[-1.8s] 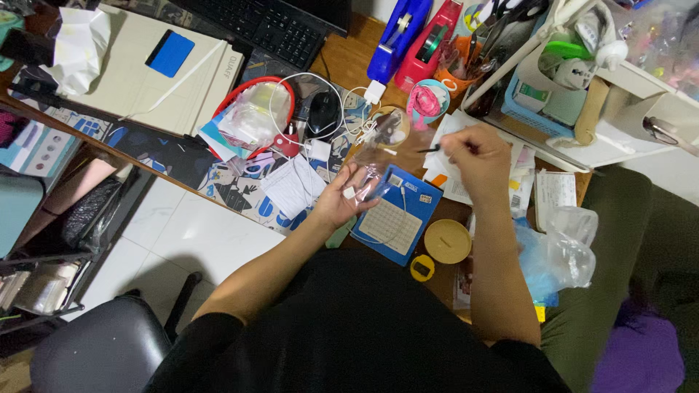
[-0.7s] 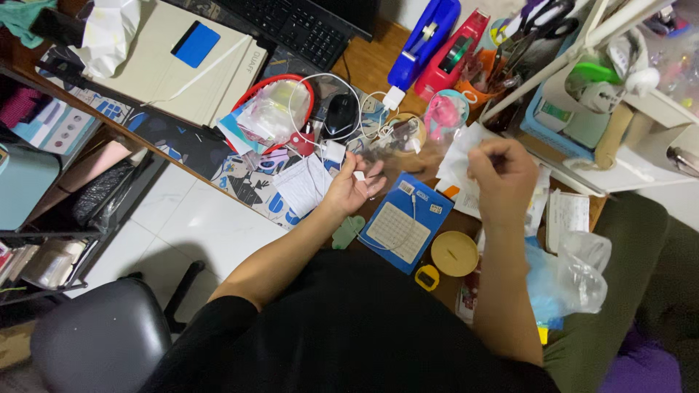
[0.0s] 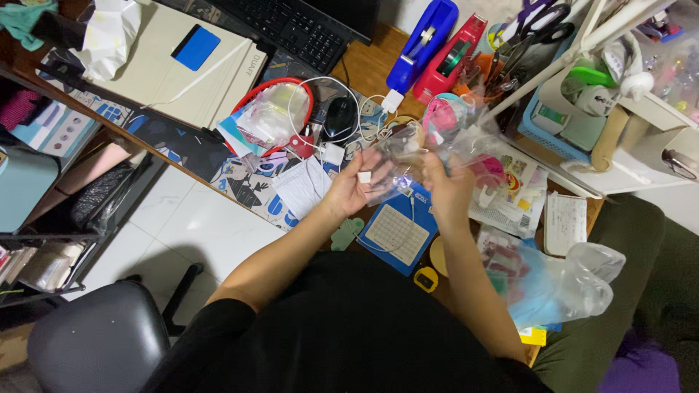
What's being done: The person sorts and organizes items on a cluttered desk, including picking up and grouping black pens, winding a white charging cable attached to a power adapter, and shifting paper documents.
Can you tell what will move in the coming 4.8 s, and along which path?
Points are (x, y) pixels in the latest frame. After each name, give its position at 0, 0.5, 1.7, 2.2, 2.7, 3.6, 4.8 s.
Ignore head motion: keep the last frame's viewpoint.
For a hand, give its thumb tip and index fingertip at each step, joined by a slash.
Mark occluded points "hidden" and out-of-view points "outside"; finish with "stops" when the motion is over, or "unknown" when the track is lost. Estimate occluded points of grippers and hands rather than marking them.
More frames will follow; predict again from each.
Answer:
clear plastic bag: (421, 158) (419, 160) (435, 173) (424, 151) (368, 167) (183, 88) (173, 58)
left hand: (353, 152)/(373, 150) (366, 158)/(388, 165) (386, 195)/(390, 188) (379, 211)/(387, 192) (349, 203)/(347, 198) (163, 100)/(161, 94) (213, 122)/(207, 123)
right hand: (429, 156)/(427, 155) (437, 158)/(438, 154) (477, 161)/(477, 162) (436, 161)/(433, 165) (417, 206)/(409, 185) (178, 103)/(169, 96) (234, 138)/(236, 138)

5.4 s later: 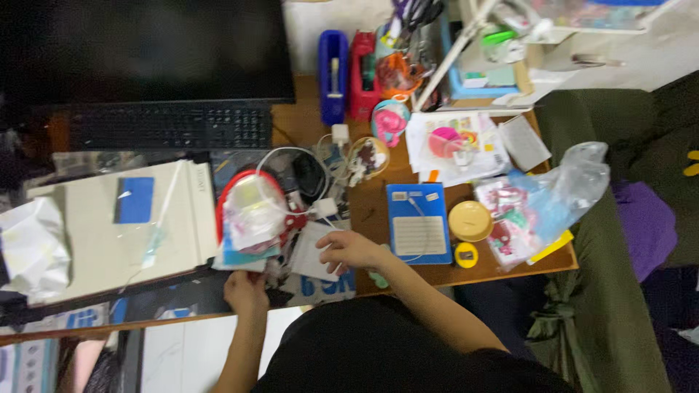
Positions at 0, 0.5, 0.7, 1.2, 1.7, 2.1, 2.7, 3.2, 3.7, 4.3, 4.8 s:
bunch of black pens: hidden hidden outside outside outside outside (535, 101) (481, 160) (358, 215) (365, 261) (412, 244)
small black pen clip: hidden (378, 216) (378, 216) (378, 216) (378, 216) (378, 216) (378, 216) (378, 216) (378, 216) (387, 217) (431, 207)
left hand: (243, 264)/(247, 265) (239, 285)/(235, 284) (268, 309)/(261, 311) (357, 278)/(349, 278) (399, 255)/(394, 249) (492, 199)/(499, 187) (607, 109)/(585, 72) (522, 165)/(503, 138) (386, 212)/(369, 210) (388, 255)/(374, 254) (429, 248)/(401, 230)
right hand: (324, 256)/(318, 246) (539, 39)/(580, 24) outside outside outside outside (588, 94)/(587, 101) (512, 172)/(504, 180) (460, 197)/(454, 196) (392, 214)/(390, 214) (437, 209)/(428, 204)

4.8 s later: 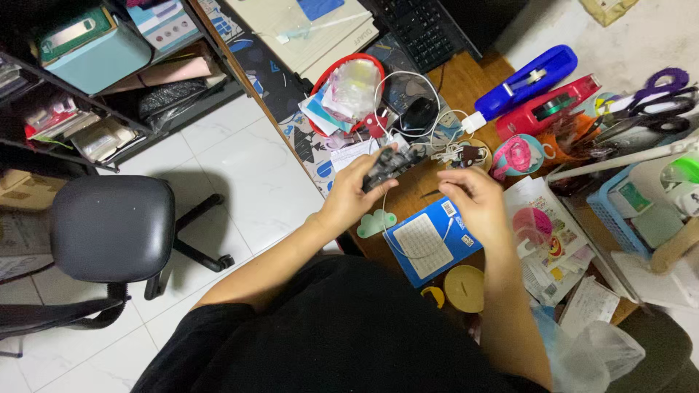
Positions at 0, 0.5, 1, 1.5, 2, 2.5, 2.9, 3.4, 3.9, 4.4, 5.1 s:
bunch of black pens: (390, 166) (407, 175) (404, 198) (396, 189) (400, 188) (399, 190) (397, 190) (402, 185) (406, 187) (377, 149) (398, 174)
small black pen clip: (441, 178) (431, 176) (447, 190) (456, 180) (448, 184) (448, 188) (446, 194) (452, 198) (449, 209) hidden hidden
small black pen clip: (430, 193) (430, 193) (430, 193) (430, 193) (430, 193) (430, 193) (430, 193) (430, 193) (430, 193) (430, 193) (447, 183)
left hand: (398, 186)/(394, 144) (385, 187)/(412, 152) (420, 229)/(426, 203) (421, 215)/(426, 191) (426, 222)/(427, 199) (425, 221)/(427, 201) (423, 222)/(427, 205) (427, 224)/(434, 205) (426, 232)/(431, 216) (400, 172)/(396, 157) (417, 190)/(420, 181)
right hand: (445, 189)/(443, 178) (430, 188)/(437, 175) (449, 200)/(462, 185) (456, 193)/(470, 171) (449, 193)/(459, 177) (450, 199)/(459, 187) (456, 204)/(457, 196) (468, 194)/(454, 186) (465, 201)/(450, 199) (460, 178)/(472, 184) (445, 178)/(453, 179)

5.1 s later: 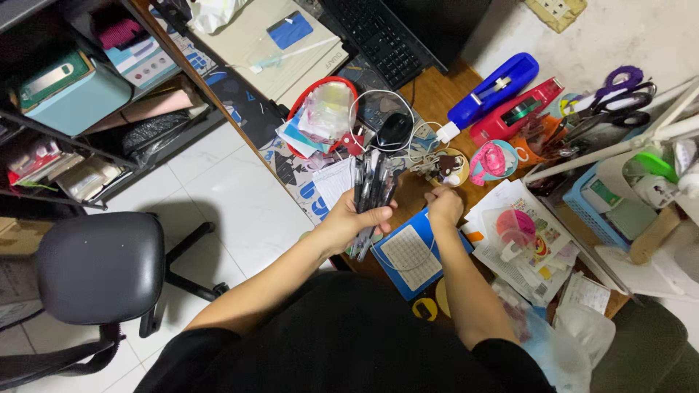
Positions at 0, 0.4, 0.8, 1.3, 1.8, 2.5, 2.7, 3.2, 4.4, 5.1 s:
bunch of black pens: (371, 196) (377, 198) (390, 210) (395, 211) (391, 213) (396, 221) (399, 232) (396, 224) (643, 262) outside
small black pen clip: (428, 198) (423, 194) (415, 209) (431, 190) (420, 189) (440, 185) (451, 185) (464, 198) hidden hidden
left hand: (390, 211)/(394, 201) (396, 214)/(400, 202) (409, 229)/(414, 221) (411, 237)/(409, 225) (408, 237)/(401, 228) (412, 234)/(414, 220) (409, 231)/(428, 226) (417, 238)/(421, 230) (661, 267)/(661, 268) outside
right hand: (425, 192)/(432, 193) (427, 191)/(433, 187) (421, 209)/(434, 201) (437, 202)/(441, 187) (430, 202)/(430, 190) (439, 197)/(451, 184) (450, 197)/(462, 182) (461, 209)/(479, 193) (606, 313)/(678, 316) outside

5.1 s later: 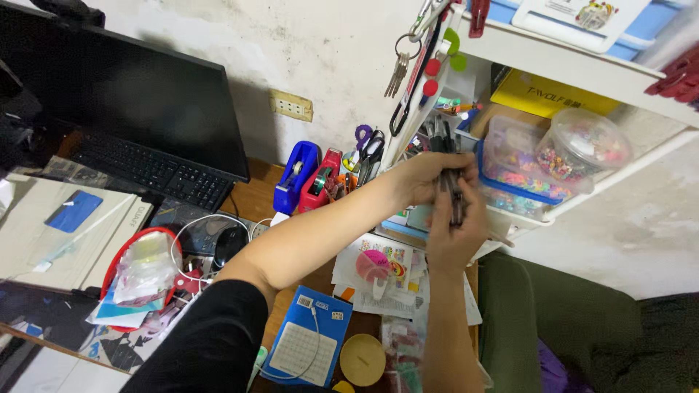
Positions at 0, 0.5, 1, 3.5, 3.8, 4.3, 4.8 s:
bunch of black pens: (449, 169) (447, 141) (431, 131) hidden hidden hidden hidden
white charging cable with adapter and green tie: (253, 229) (253, 229) (253, 229) (253, 229) (231, 323) (196, 297) (238, 284)
left hand: (465, 154)/(467, 161) (437, 124)/(454, 138) (411, 128)/(431, 133) (321, 222)/(325, 209) (242, 349)/(243, 347) (216, 320)/(193, 296) (240, 278)/(246, 258)
right hand: (443, 194)/(457, 182) (436, 147)/(454, 141) (461, 136)/(460, 129) (392, 216)/(398, 217) (301, 330)/(315, 330) (321, 290)/(324, 293) (367, 280)/(374, 274)

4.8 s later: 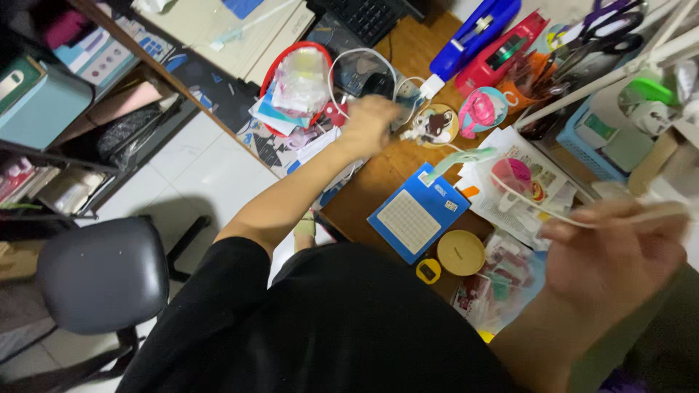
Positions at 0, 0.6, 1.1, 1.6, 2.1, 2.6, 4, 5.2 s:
white charging cable with adapter and green tie: (448, 155) (429, 134) (474, 108) (557, 98) (350, 110) (353, 112) (368, 186) (396, 204)
left hand: (386, 136)/(401, 118) (412, 63)/(419, 67) outside (472, 30)/(505, 35) (369, 72)/(383, 68) (288, 38)/(291, 17) (467, 177)/(482, 151) (430, 200)/(443, 187)
right hand: (612, 222)/(628, 220) (562, 205)/(572, 196) (434, 219)/(435, 211) (426, 212)/(408, 200) (422, 87)/(413, 79) (413, 76)/(408, 73) (640, 34)/(603, 36) (501, 72)/(510, 59)

